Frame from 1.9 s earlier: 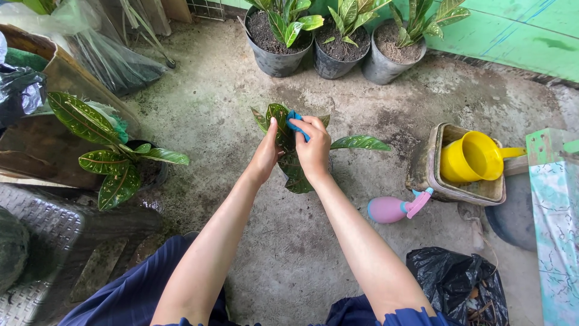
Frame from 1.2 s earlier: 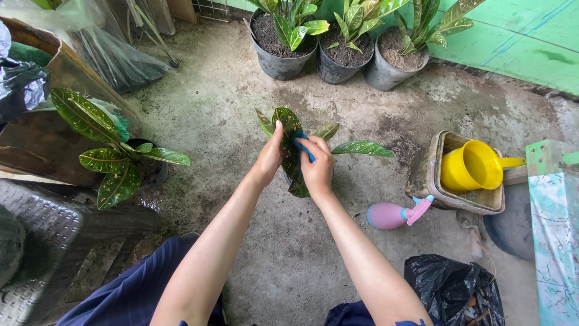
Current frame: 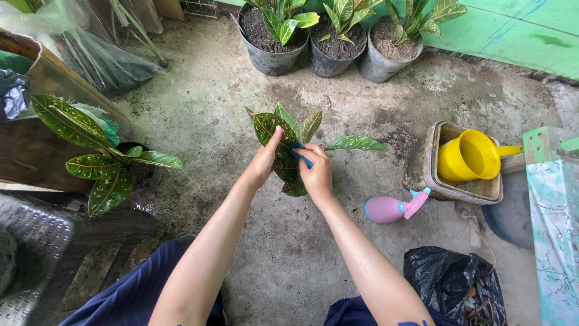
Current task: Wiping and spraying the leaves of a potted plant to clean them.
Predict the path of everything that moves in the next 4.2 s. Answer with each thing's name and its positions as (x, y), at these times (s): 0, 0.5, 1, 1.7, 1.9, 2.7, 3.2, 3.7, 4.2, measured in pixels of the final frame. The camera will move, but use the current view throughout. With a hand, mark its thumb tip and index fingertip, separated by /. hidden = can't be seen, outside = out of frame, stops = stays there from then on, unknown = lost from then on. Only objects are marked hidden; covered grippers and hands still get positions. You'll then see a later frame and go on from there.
blue cloth: (300, 154) (296, 156) (289, 149) (299, 151) (298, 142) (292, 135) (297, 146) (317, 150) (324, 162)
left hand: (278, 128)/(292, 137) (272, 127)/(285, 130) (272, 127)/(286, 130) (272, 128)/(277, 129) (273, 128)/(282, 131) (272, 126)/(288, 127) (267, 123)/(288, 127) (280, 115)/(257, 89) (277, 131)/(275, 121)
right hand: (302, 159)/(296, 149) (299, 162)/(292, 155) (296, 160)/(289, 151) (301, 157)/(295, 145) (299, 148)/(295, 136) (296, 142)/(290, 130) (302, 152)/(295, 143) (319, 148)/(321, 138) (326, 154)/(341, 138)

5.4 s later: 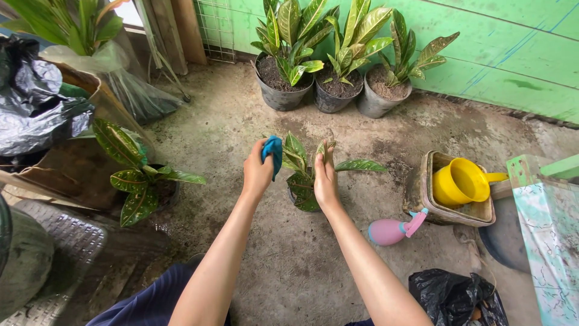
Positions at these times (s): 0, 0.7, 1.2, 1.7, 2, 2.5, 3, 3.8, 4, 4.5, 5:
blue cloth: (272, 154) (300, 172) (300, 170) (300, 164) (299, 159) (298, 155) (296, 162) (296, 154) (295, 165) (294, 154) (297, 148)
left hand: (269, 151)/(266, 138) (300, 160)/(304, 155) (304, 169)/(310, 162) (300, 160)/(307, 147) (298, 156)/(306, 144) (298, 151)/(305, 141) (301, 157)/(308, 150) (298, 152)/(304, 143) (300, 159)/(307, 153) (294, 150)/(301, 140) (289, 143)/(298, 127)
right hand: (320, 155)/(327, 141) (314, 155)/(310, 138) (312, 156)/(308, 136) (310, 158)/(311, 138) (308, 156)/(311, 138) (310, 149)/(312, 127) (305, 151)/(308, 130) (304, 149)/(310, 128) (305, 151)/(307, 129) (310, 149)/(312, 128) (331, 138)/(321, 118)

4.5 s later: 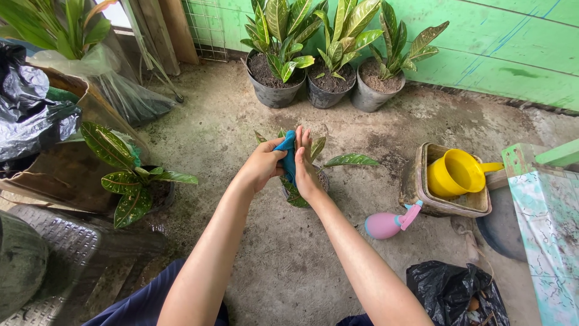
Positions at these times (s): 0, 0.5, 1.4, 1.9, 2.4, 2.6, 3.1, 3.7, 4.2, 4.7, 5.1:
blue cloth: (287, 154) (288, 147) (260, 194) (267, 207) (268, 211) (272, 212) (295, 226) (316, 235) (356, 246) (372, 240) (369, 241)
potted plant with speckled leaves: (302, 177) (302, 177) (302, 177) (301, 184) (302, 186) (303, 186) (310, 188) (315, 189) stops
pink spray bottle: (389, 224) (389, 224) (389, 224) (389, 224) (389, 224) (389, 224) (389, 224) (389, 224) (397, 234) (392, 227) (393, 230)
left hand: (286, 150)/(293, 139) (280, 143)/(288, 127) (268, 191)/(265, 192) (276, 189)/(271, 191) (278, 198)/(271, 192) (284, 202)/(276, 198) (298, 205)/(292, 200) (316, 212)/(311, 206) (369, 230)/(360, 244) (375, 223)/(377, 221) (372, 223)/(369, 228)
right hand: (301, 148)/(303, 127) (320, 136)/(312, 117) (364, 185)/(378, 176) (318, 203)/(324, 192) (326, 193)/(330, 184) (325, 195)/(327, 193) (331, 207)/(329, 206) (346, 200)/(344, 202) (417, 211)/(424, 202) (395, 237)/(429, 216) (396, 221)/(416, 209)

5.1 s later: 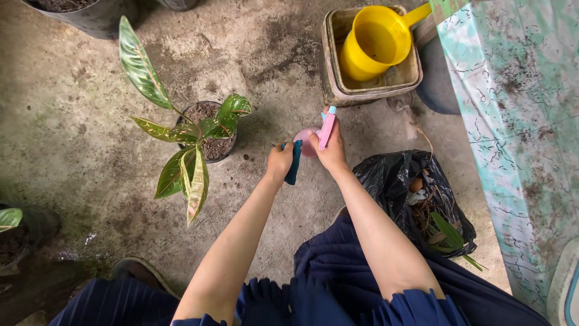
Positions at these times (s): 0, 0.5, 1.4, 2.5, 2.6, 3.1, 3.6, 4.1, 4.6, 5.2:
blue cloth: (293, 162) (262, 179) (127, 202) (118, 206) stops
pink spray bottle: (313, 141) (295, 181) (255, 212) (239, 228) (239, 229) (233, 234) (225, 241) (231, 237) stops
left hand: (290, 142)/(291, 147) (270, 153)/(258, 165) (140, 191)/(127, 178) (118, 191)/(117, 183) stops
right hand: (310, 133)/(327, 109) (281, 158)/(275, 146) (215, 187)/(211, 183) (194, 200)/(201, 205) (191, 202)/(197, 204) (187, 209)/(190, 212) (177, 217)/(181, 216) (186, 209)/(186, 208) (188, 207)/(194, 211) (196, 202)/(198, 203)

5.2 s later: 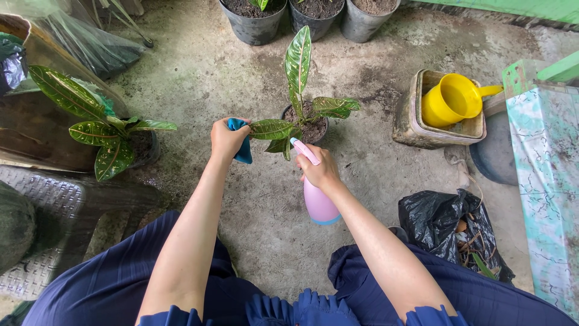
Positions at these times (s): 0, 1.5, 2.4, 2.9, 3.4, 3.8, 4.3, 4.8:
blue cloth: (241, 140) (349, 161) (376, 124) (340, 142) (316, 150) (305, 132) (287, 115) (282, 120)
pink spray bottle: (319, 192) (377, 154) stops
left hand: (247, 128)/(248, 123) (354, 156)/(350, 142) (374, 124)/(377, 109) (338, 136)/(338, 119) (282, 147)/(279, 129) (268, 122)/(270, 125) (266, 106)/(280, 111) (242, 101)/(284, 112)
right hand: (301, 155)/(297, 159) (373, 145)/(396, 132) (382, 122)/(388, 109) (344, 135)/(343, 122) (321, 139)/(320, 127) (305, 124)/(314, 114) (285, 118)/(283, 106) (280, 125)/(274, 112)

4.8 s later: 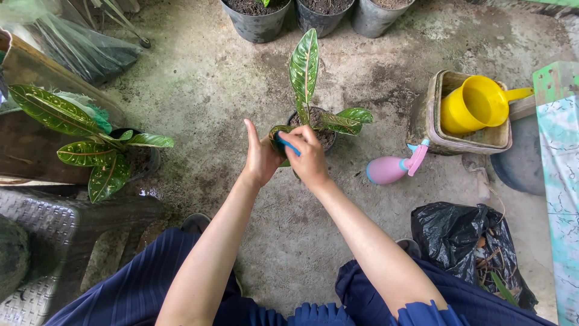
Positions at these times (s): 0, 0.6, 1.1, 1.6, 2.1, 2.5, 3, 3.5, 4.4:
blue cloth: (288, 143) (283, 141) (282, 152) (286, 153) (293, 148) (305, 142) (298, 150) (303, 145) (298, 155)
left hand: (244, 122)/(290, 130) (243, 124)/(292, 133) (233, 123)/(285, 125) (235, 125)/(286, 127) (252, 127)/(296, 138) (254, 129)/(297, 140) (257, 138)/(297, 139) stops
right hand: (286, 147)/(279, 134) (282, 144)/(274, 130) (286, 155)/(276, 150) (284, 153)/(276, 147) (292, 150)/(283, 140) (307, 143)/(300, 133) (299, 152)/(291, 143) (305, 147)/(298, 140) (297, 157)/(290, 149)

